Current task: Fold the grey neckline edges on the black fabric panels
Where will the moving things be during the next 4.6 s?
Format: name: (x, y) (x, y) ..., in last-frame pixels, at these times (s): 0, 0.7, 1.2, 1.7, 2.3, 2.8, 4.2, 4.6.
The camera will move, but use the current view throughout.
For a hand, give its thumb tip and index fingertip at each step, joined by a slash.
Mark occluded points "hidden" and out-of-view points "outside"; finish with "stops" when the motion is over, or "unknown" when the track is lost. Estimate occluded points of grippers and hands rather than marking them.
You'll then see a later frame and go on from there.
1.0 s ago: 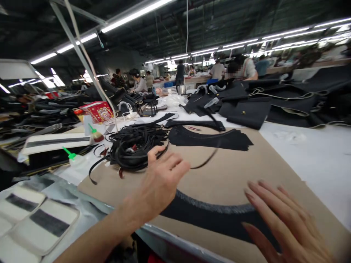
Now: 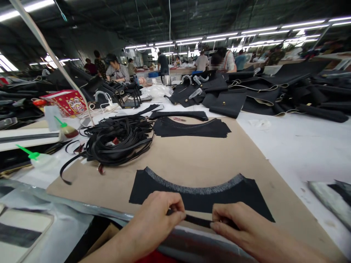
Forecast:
narrow black strip: (197, 221) (196, 191) (195, 190) (195, 190) (195, 190) (198, 191) stops
left hand: (181, 214)/(184, 220) (183, 186)/(184, 189) (183, 185)/(185, 187) (184, 186)/(185, 188) (181, 186)/(184, 187) (183, 189)/(185, 190) (185, 188)/(188, 190) (185, 189)/(188, 189)
right hand: (216, 220)/(225, 237) (211, 186)/(215, 196) (210, 185)/(213, 194) (210, 186)/(213, 195) (210, 186)/(214, 195) (216, 187)/(220, 197) (216, 185)/(222, 195) (216, 185)/(220, 194)

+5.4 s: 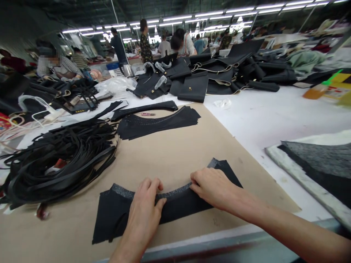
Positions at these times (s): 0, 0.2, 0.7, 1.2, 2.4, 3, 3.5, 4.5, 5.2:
black fabric panel with grey curved edge: (177, 205) (179, 204) (168, 209) (180, 205) (181, 203) (181, 203) (180, 203) (179, 202) (178, 206)
narrow black strip: (177, 197) (179, 194) (167, 199) (175, 197) (176, 196) (176, 196) (175, 196) (174, 197) (172, 197)
left hand: (159, 198)/(163, 193) (164, 199)/(178, 189) (173, 208)/(191, 191) (178, 205)/(197, 186) (188, 203)/(201, 187) (187, 202)/(202, 186) (188, 204)/(201, 187) (187, 200)/(201, 187) (188, 203)/(196, 188)
right hand: (196, 182)/(199, 189) (196, 181)/(199, 188) (198, 183)/(207, 179) (218, 172)/(220, 173) (216, 169)/(218, 170) (218, 169)/(221, 170) (216, 169)/(219, 170) (219, 164)/(218, 164) (220, 163)/(219, 166)

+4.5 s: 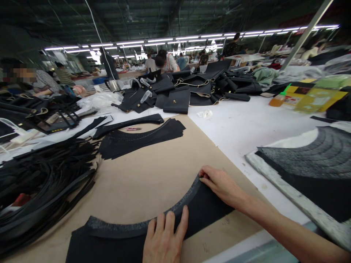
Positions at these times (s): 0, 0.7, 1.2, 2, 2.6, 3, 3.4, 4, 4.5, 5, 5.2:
black fabric panel with grey curved edge: (163, 230) (162, 235) (161, 236) (159, 236) (168, 233) (169, 231) (169, 229) (168, 226) stops
narrow black strip: (158, 224) (156, 224) (153, 229) (151, 227) (159, 223) (159, 225) (160, 221) (160, 219) stops
left hand: (172, 225)/(186, 208) (173, 229)/(181, 209) (117, 245)/(127, 229) (117, 244)/(117, 244) (132, 238)/(131, 244) (133, 236)/(132, 243) (131, 233)/(131, 239) (124, 232)/(126, 236) (123, 234)/(123, 242) (122, 231)/(124, 237) (121, 232)/(124, 236)
right hand: (202, 178)/(202, 178) (203, 178)/(203, 181) (163, 236)/(149, 238) (166, 238)/(146, 234) (167, 239)/(151, 235) (176, 234)/(160, 226) (181, 231)/(158, 224) (180, 229)/(157, 223) stops

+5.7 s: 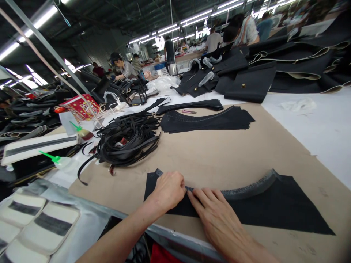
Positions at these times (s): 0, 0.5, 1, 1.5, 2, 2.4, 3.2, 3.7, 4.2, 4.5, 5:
black fabric panel with grey curved edge: (230, 207) (229, 207) (227, 205) (225, 203) (223, 204) (243, 232) (239, 232) (239, 231) (234, 230) stops
narrow black strip: (219, 197) (219, 196) (219, 194) (216, 191) (215, 193) (232, 217) (231, 218) (233, 217) (229, 216) stops
left hand: (183, 188)/(182, 191) (167, 182)/(168, 187) (166, 184)/(164, 187) (163, 181)/(162, 185) (173, 184)/(168, 185) (174, 191)/(170, 192) (173, 190)/(171, 191) (173, 190)/(169, 189) (169, 186)/(169, 189) stops
right hand: (202, 208)/(190, 195) (200, 206)/(188, 193) (199, 205)/(187, 192) (200, 205)/(187, 193) (206, 200)/(199, 201) (225, 224)/(210, 209) (210, 224)/(192, 204) (206, 225)/(191, 207) (202, 220)/(187, 203) (201, 223)/(188, 202) (201, 219)/(187, 203)

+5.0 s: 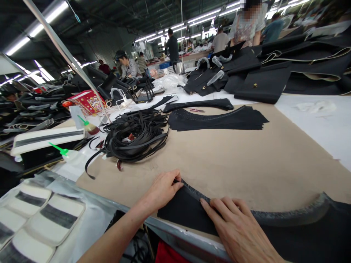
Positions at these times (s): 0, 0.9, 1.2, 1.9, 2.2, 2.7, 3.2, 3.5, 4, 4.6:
black fabric panel with grey curved edge: (256, 232) (251, 230) (251, 229) (251, 231) (243, 232) outside (335, 224) (237, 229) (236, 226) (229, 224)
narrow black strip: (250, 219) (246, 217) (247, 217) (244, 218) (238, 219) (235, 219) (232, 219) (230, 219) (230, 218) (224, 216)
left hand: (182, 184)/(179, 185) (175, 178)/(174, 181) (174, 179)/(171, 178) (170, 182)/(178, 181) (173, 187)/(181, 176) (178, 184)/(179, 177) (173, 181)/(179, 184) (172, 181)/(178, 184) (162, 179)/(175, 181) (160, 188)/(171, 185)
right hand: (218, 220)/(202, 202) (218, 219)/(201, 201) (219, 220)/(201, 202) (212, 212)/(199, 198) (187, 193)/(185, 179) (191, 180)/(186, 179) (190, 190)/(182, 186) (184, 189)/(176, 187) (186, 193)/(175, 189) (183, 193)/(172, 180)

